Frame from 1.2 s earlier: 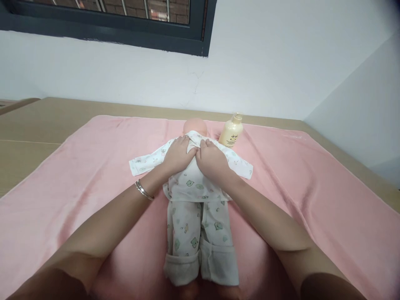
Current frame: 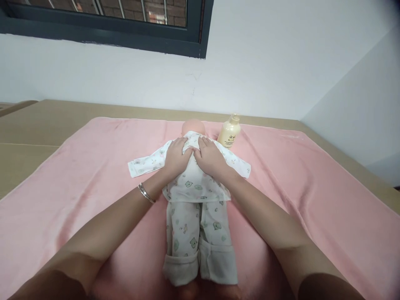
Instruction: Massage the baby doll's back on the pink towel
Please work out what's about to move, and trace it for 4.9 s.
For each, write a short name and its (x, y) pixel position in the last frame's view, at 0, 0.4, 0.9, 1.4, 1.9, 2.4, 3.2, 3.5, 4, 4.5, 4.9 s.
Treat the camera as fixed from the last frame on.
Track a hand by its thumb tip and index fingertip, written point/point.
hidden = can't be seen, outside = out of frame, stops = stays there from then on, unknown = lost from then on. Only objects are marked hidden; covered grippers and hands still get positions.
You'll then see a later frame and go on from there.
left hand: (189, 147)/(188, 139) (193, 150)/(193, 143) (193, 152)/(192, 143) (193, 150)/(189, 152) (189, 147)/(181, 152) (191, 146)/(189, 146) (191, 148)/(190, 144) (191, 145)/(192, 143) (190, 147)/(192, 145) (189, 145)/(191, 146) (190, 148)/(194, 143)
right hand: (194, 148)/(198, 138) (197, 145)/(201, 140) (198, 144)/(200, 146) (198, 144)/(200, 147) (197, 149)/(200, 140) (197, 149)/(199, 147) (198, 145)/(198, 145) (198, 149)/(198, 140) (196, 149)/(195, 142) (195, 150)/(196, 144) (195, 150)/(196, 140)

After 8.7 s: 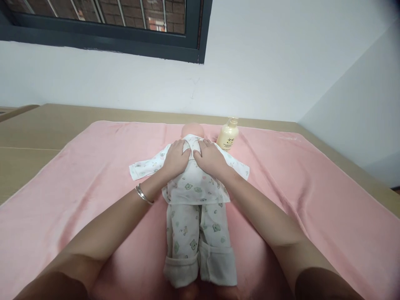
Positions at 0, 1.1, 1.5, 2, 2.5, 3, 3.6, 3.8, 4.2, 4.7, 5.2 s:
left hand: (189, 149)/(189, 144) (191, 153)/(189, 145) (187, 147)/(189, 147) (181, 148)/(186, 141) (178, 147)/(183, 140) (175, 151)/(182, 142) (185, 143)/(193, 134) (199, 138)/(202, 132) (216, 98)/(223, 105) (209, 94)/(217, 102) (156, 98)/(183, 93)
right hand: (196, 150)/(198, 144) (199, 148)/(199, 144) (197, 152)/(198, 151) (198, 150)/(201, 150) (191, 151)/(191, 140) (189, 153)/(189, 141) (200, 145)/(196, 136) (221, 125)/(221, 104) (226, 127)/(227, 107) (230, 123)/(226, 116) (228, 127)/(227, 114)

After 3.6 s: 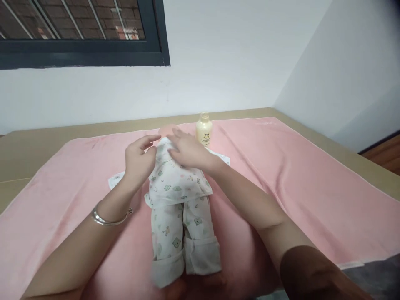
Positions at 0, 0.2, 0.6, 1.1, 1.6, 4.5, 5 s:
left hand: (154, 147)/(161, 137) (167, 139)/(170, 133) (180, 98)/(191, 104) (170, 95)/(183, 101) (110, 109)/(141, 100) (116, 112)/(136, 108) (135, 129)/(156, 114)
right hand: (171, 147)/(168, 138) (189, 124)/(185, 104) (198, 124)/(195, 105) (200, 120)/(196, 113) (199, 124)/(197, 112) (123, 142)/(129, 115) (136, 130)/(125, 125)

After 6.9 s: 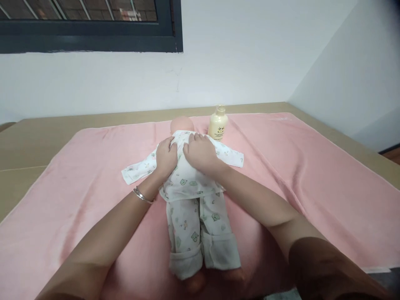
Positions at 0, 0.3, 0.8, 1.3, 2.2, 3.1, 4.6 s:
left hand: (174, 143)/(176, 137) (173, 143)/(176, 137) (179, 142)/(181, 140) (183, 145)/(180, 139) (182, 144)/(181, 144) (179, 144)/(178, 143) (178, 146)/(176, 143)
right hand: (185, 145)/(188, 135) (180, 146)/(179, 138) (187, 146)/(191, 146) (188, 143)/(191, 146) (187, 141)/(190, 141) stops

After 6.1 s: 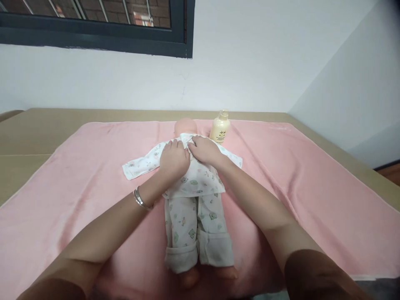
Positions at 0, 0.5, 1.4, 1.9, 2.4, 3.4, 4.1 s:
left hand: (185, 148)/(183, 146) (182, 145)/(181, 146) (182, 144)/(184, 143) (181, 143)/(181, 139) (182, 146)/(183, 145) (179, 145)/(183, 139) (177, 143)/(180, 139)
right hand: (190, 142)/(192, 146) (189, 142)/(192, 145) (188, 147)/(193, 152) (185, 145)/(190, 135) (188, 148)/(192, 145) (185, 145)/(182, 143) (183, 146)/(181, 136)

